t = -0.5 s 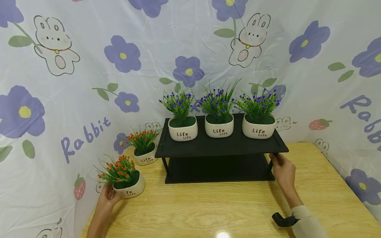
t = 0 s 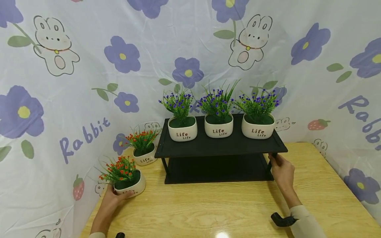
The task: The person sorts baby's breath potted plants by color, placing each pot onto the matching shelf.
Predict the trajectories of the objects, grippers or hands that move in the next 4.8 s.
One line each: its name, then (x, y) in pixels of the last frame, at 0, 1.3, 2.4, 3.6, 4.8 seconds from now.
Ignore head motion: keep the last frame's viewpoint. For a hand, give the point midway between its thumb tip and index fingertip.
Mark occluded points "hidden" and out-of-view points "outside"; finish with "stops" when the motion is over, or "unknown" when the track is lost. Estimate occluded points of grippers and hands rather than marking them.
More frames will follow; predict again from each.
white pot with orange flowers: (127, 180) (129, 181) (149, 180) (216, 180) (252, 183)
left hand: (123, 180) (127, 178) (148, 179) (210, 177) (242, 181)

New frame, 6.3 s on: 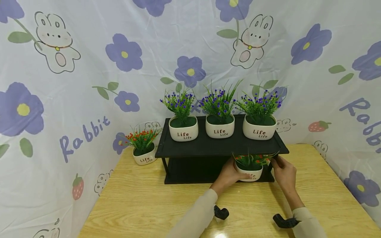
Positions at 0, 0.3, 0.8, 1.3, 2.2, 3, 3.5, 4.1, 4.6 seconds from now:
white pot with orange flowers: (249, 167) (248, 163) (245, 159) stops
left hand: (241, 163) (239, 160) (236, 154) (236, 154) (235, 153) (206, 153) (192, 157) (171, 164) (148, 157)

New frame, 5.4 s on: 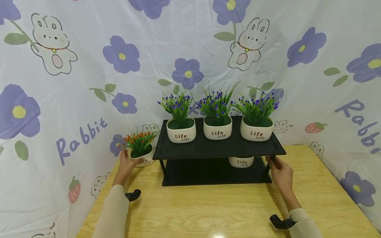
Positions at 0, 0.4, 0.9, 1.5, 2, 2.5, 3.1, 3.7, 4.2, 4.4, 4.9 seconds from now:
white pot with orange flowers: (141, 151) (142, 153) (142, 153) (139, 155) (134, 157) (131, 162) (137, 170) (152, 175) (181, 179) (191, 182) (200, 181)
left hand: (130, 152) (136, 155) (137, 155) (134, 156) (131, 156) (127, 162) (134, 170) (149, 177) (176, 178) (185, 181) (193, 179)

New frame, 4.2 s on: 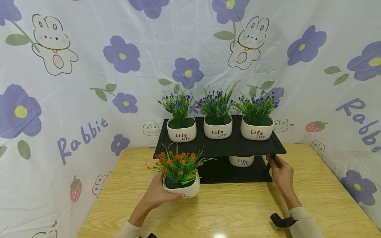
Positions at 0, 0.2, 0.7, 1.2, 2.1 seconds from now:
white pot with orange flowers: (181, 178) (191, 181) (200, 180) (199, 174) (198, 161)
left hand: (176, 177) (186, 180) (193, 179) (192, 172) (190, 155)

